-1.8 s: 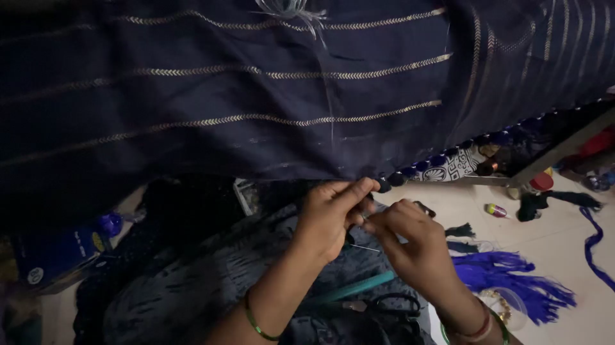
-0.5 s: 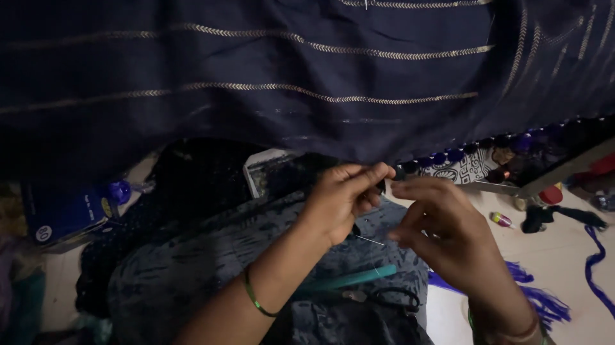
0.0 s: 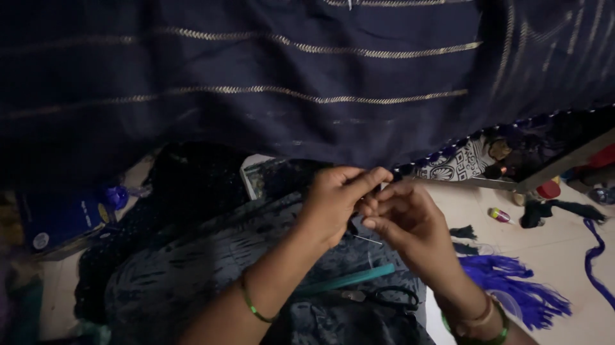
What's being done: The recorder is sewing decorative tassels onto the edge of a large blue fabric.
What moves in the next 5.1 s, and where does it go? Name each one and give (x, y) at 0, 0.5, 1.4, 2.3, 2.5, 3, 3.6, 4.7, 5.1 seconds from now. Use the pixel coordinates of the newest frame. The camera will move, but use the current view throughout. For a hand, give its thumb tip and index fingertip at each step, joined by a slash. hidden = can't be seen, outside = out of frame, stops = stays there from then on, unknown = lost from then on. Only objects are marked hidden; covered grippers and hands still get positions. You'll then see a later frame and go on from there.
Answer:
navy fabric with gold stripes: (317, 77) (308, 73) (302, 74) (308, 73) (299, 74) (290, 71) (295, 74) (310, 74) (312, 71)
left hand: (381, 172)/(389, 180) (381, 185)/(375, 172) (351, 174)/(353, 168) (372, 178)/(374, 178) (362, 182)/(359, 177) (360, 175)/(357, 172) (366, 180)/(365, 178) (377, 185)/(363, 181) (377, 180)/(367, 177)
right hand: (375, 223)/(383, 192) (405, 161)/(391, 152) (361, 154)/(355, 140) (425, 210)/(400, 198) (382, 185)/(365, 176) (362, 158)/(353, 146) (396, 206)/(381, 192) (383, 168)/(378, 170) (383, 170)/(379, 169)

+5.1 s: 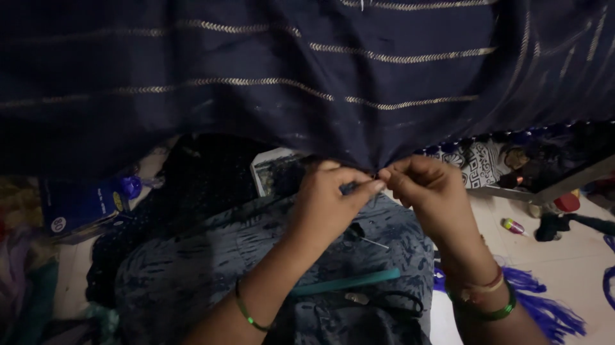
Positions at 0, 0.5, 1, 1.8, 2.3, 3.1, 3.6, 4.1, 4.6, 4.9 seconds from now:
navy fabric with gold stripes: (322, 72) (319, 72) (320, 72) (309, 71) (319, 74) (311, 69) (309, 64) (302, 72) (297, 78) (295, 77)
left hand: (380, 185)/(371, 182) (379, 186)/(373, 186) (385, 191)/(384, 184) (377, 182)/(372, 179) (376, 201)/(380, 197) (371, 174)/(377, 164) (374, 164)/(363, 165) (384, 183)/(385, 176) (373, 186)/(367, 187) (381, 184)/(374, 186)
right hand: (388, 175)/(384, 175) (383, 176)/(384, 177) (404, 196)/(402, 190) (391, 180)/(387, 169) (402, 160)/(405, 162) (403, 175)/(403, 171) (418, 180)/(401, 167) (405, 183)/(404, 174) (383, 178)/(375, 173) (393, 181)/(387, 172)

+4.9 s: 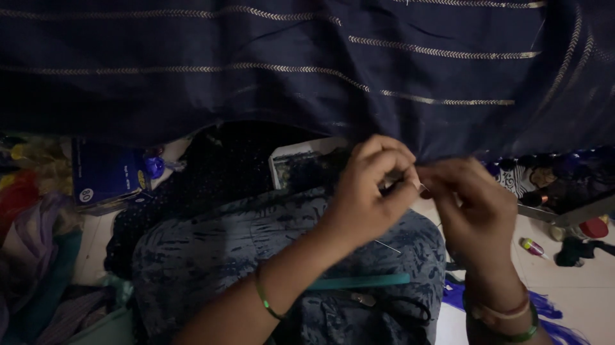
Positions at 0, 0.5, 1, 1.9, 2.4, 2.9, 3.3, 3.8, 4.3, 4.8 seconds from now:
black-handled scissors: (371, 301) (371, 301) (371, 301) (464, 332) (467, 256) (464, 243) (477, 256) (504, 203) (479, 185) (437, 276)
dark thread bundle with needle: hidden hidden hidden hidden hidden hidden (377, 182) (384, 186) (385, 188) (356, 201)
navy fabric with gold stripes: (336, 67) (342, 62) (344, 64) (344, 64) (357, 62) (350, 64) (350, 64) (353, 68) (355, 67) (362, 55)
left hand: (415, 181)/(408, 182) (409, 167)/(406, 169) (406, 199)/(403, 197) (397, 174)/(391, 173) (387, 175)/(385, 179) (381, 178)/(380, 180) (383, 156)/(378, 147) (396, 163)/(402, 164) (394, 167)/(401, 167) (370, 187)/(378, 192)
right hand: (428, 179)/(423, 169) (465, 176)/(478, 179) (413, 212)/(413, 213) outside/(459, 318) (495, 305)/(485, 279) (504, 299)/(484, 287) (491, 301)/(497, 291) (512, 258)/(541, 237) (488, 237)/(504, 198) (464, 303)/(444, 273)

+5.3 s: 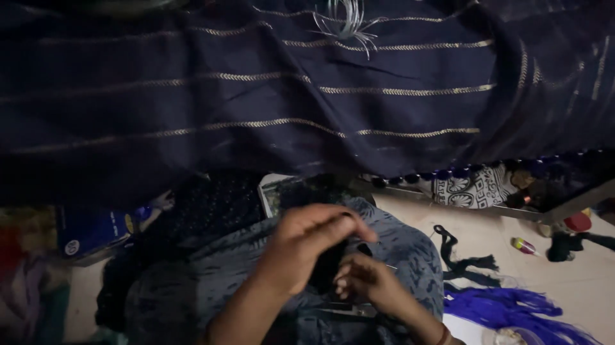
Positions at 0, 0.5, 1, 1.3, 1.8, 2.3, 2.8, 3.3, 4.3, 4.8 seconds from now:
dark thread bundle with needle: (329, 264) (311, 258) (314, 203) (329, 226) (433, 224) (369, 241) (383, 234) (342, 236) (306, 245) (313, 245)
navy fabric with gold stripes: (317, 94) (317, 94) (317, 94) (317, 94) (317, 94) (329, 98) (345, 128) stops
left hand: (347, 220)/(362, 229) (303, 245)/(318, 254) (270, 218)/(268, 212) (343, 247)/(330, 202) (330, 231)/(326, 217) (375, 160)/(385, 168) (377, 184)/(382, 178) (290, 248)/(286, 244) (281, 241)/(276, 237) (281, 244)/(278, 235)
right hand: (345, 280)/(339, 263) (329, 231)/(310, 238) (359, 193)/(357, 185) (330, 227)/(332, 220) (522, 181)/(519, 185) (391, 230)/(391, 223) (409, 227)/(413, 224) (417, 224)/(418, 225) (430, 316)/(433, 298) (416, 277)/(413, 267)

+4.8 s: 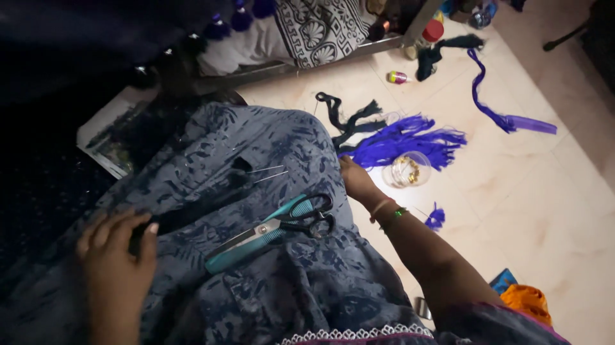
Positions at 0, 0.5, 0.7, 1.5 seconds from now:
dark thread bundle with needle: (197, 210) (198, 211) (195, 214) (221, 204)
blue thread bundle with needle: (392, 137) (395, 138) (388, 138) (419, 139)
left hand: (154, 228)/(145, 220) (146, 231)/(137, 221) (148, 232)/(139, 222) (186, 210)/(197, 219)
right hand: (334, 179)/(328, 172) (355, 174)/(359, 169) (360, 158)/(357, 157) (508, 96)/(493, 92)

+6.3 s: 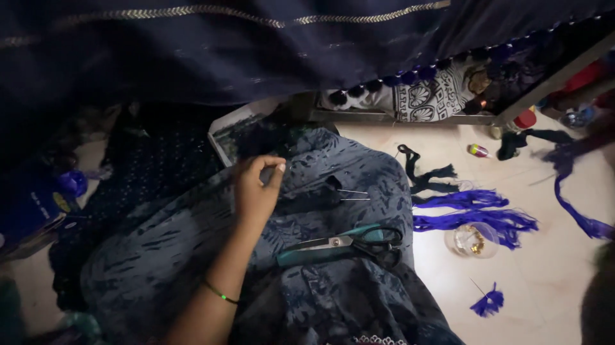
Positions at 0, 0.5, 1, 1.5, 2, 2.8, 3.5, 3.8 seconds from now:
teal comb: (329, 248) (329, 248) (329, 248) (329, 248) (329, 248) (322, 232) (423, 151) (393, 148)
blue thread bundle with needle: hidden (384, 184) (381, 190) (319, 186) (319, 179) (323, 177) (330, 183) (325, 186)
left hand: (285, 169)/(279, 159) (323, 202)/(325, 192) (332, 205)/(333, 195) (239, 195)/(245, 186) (229, 203)/(236, 198) (235, 205)/(241, 200) (241, 211)/(248, 209) (237, 213)/(244, 210)

